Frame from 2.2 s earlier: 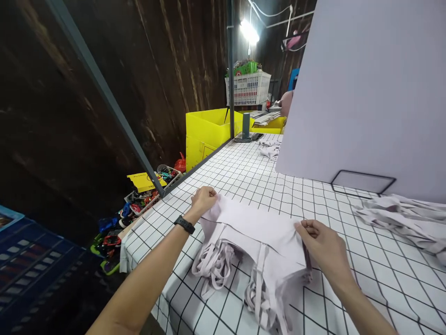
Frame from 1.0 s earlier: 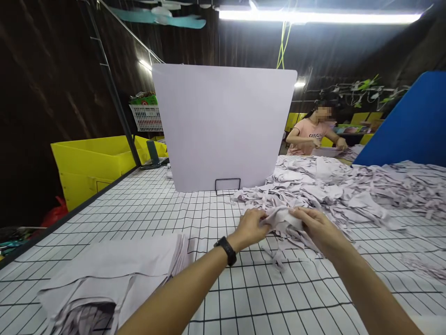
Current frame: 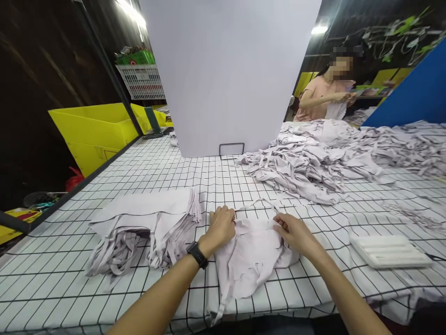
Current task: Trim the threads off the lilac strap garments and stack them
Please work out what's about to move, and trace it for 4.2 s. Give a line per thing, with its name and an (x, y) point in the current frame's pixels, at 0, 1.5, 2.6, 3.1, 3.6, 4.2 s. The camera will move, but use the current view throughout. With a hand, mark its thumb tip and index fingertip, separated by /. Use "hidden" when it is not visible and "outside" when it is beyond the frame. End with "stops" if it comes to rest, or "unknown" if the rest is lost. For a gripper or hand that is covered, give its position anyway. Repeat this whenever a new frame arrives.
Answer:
lilac strap garment: (252, 249) (276, 276) hidden hidden (254, 260) (244, 258)
left hand: (231, 222)/(235, 222) (266, 284)/(261, 285) outside unknown
right hand: (276, 225)/(275, 226) (291, 284)/(292, 294) unknown

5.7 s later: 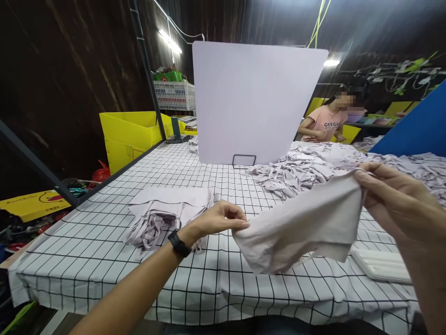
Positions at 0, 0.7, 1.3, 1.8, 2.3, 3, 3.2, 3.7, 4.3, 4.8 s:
lilac strap garment: (307, 228) (298, 230) (328, 177) (417, 194) (318, 273) (267, 250) (262, 244) (262, 241) (256, 240) (258, 239)
left hand: (254, 226)/(246, 230) (243, 194)/(236, 194) (240, 130)/(250, 127) (242, 109)/(257, 86) (232, 209)/(239, 204) (279, 242)/(287, 238) (304, 259)/(309, 251) (311, 274)/(312, 254) (310, 274)/(311, 254) unknown
right hand: (347, 170)/(351, 173) (367, 225)/(366, 242) unknown

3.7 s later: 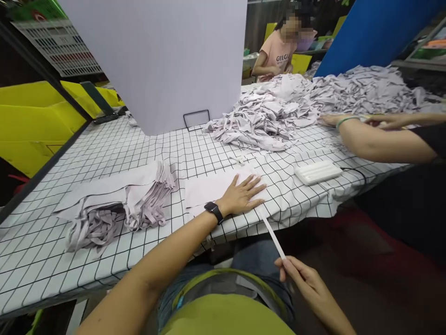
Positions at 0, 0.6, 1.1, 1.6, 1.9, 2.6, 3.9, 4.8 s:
right hand: (282, 259)/(278, 275) (264, 227)/(262, 225) (285, 271)/(279, 271) (319, 281)/(302, 277) (301, 242)/(287, 226) (262, 220)/(258, 215) (243, 188)/(252, 200) (241, 187)/(252, 196)

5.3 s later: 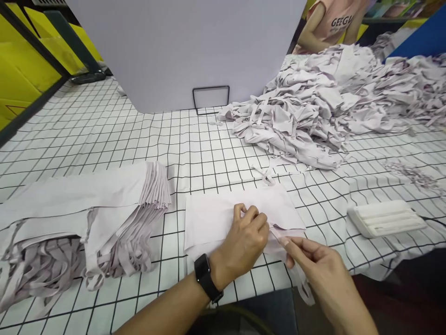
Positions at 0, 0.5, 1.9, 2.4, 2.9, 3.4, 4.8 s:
lilac strap garment: (240, 219) (249, 236) (244, 236) (236, 286) (240, 244) (245, 222) (246, 223)
left hand: (261, 226)/(263, 236) (203, 237)/(212, 232) (219, 280)/(221, 268) outside (230, 331)/outside (222, 235)/(222, 237) (220, 233)/(219, 244)

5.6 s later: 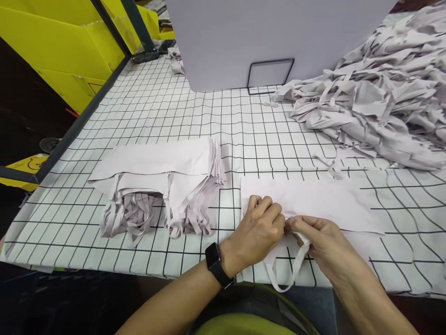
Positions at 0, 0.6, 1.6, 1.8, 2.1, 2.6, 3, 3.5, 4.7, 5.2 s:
lilac strap garment: (307, 212) (311, 213) (328, 222) (399, 232) hidden hidden (151, 189) (164, 168) (149, 167) (149, 167)
lilac strap garment: hidden hidden hidden hidden hidden hidden hidden hidden (378, 126) (343, 148)
crumpled lilac strap garment: hidden hidden hidden hidden hidden hidden hidden hidden outside (399, 111)
left hand: (277, 219)/(275, 229) (271, 223)/(274, 229) (245, 182)/(253, 185) (252, 173)/(261, 171) unknown
right hand: (282, 223)/(299, 237) (286, 242)/(296, 268) (387, 180)/(391, 186) outside unknown

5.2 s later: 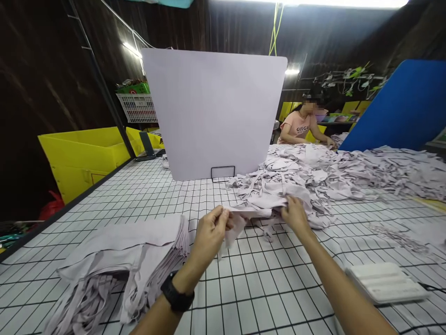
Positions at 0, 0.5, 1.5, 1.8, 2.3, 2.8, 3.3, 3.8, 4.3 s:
lilac strap garment: (238, 221) (231, 259) (250, 288) (249, 285) (254, 289) (256, 313) (258, 310) (254, 271) (253, 248)
crumpled lilac strap garment: (277, 197) (279, 202) (283, 236) (283, 236) (283, 236) (283, 236) (283, 236) (283, 236) hidden
left hand: (231, 211)/(234, 223) (215, 314)/(200, 334) (204, 276)/(199, 295) (201, 270)/(198, 289) (225, 272)/(227, 256) (245, 262)/(241, 259) (222, 261)/(215, 260) (248, 270)/(247, 261) (218, 211)/(222, 216)
right hand: (283, 207)/(282, 196) (282, 219)/(278, 213) (278, 243)/(274, 240) (264, 243)/(258, 236) (264, 246)/(269, 259) (270, 272)/(254, 260) (281, 275)/(275, 273) (270, 234)/(265, 226) (285, 209)/(282, 210)

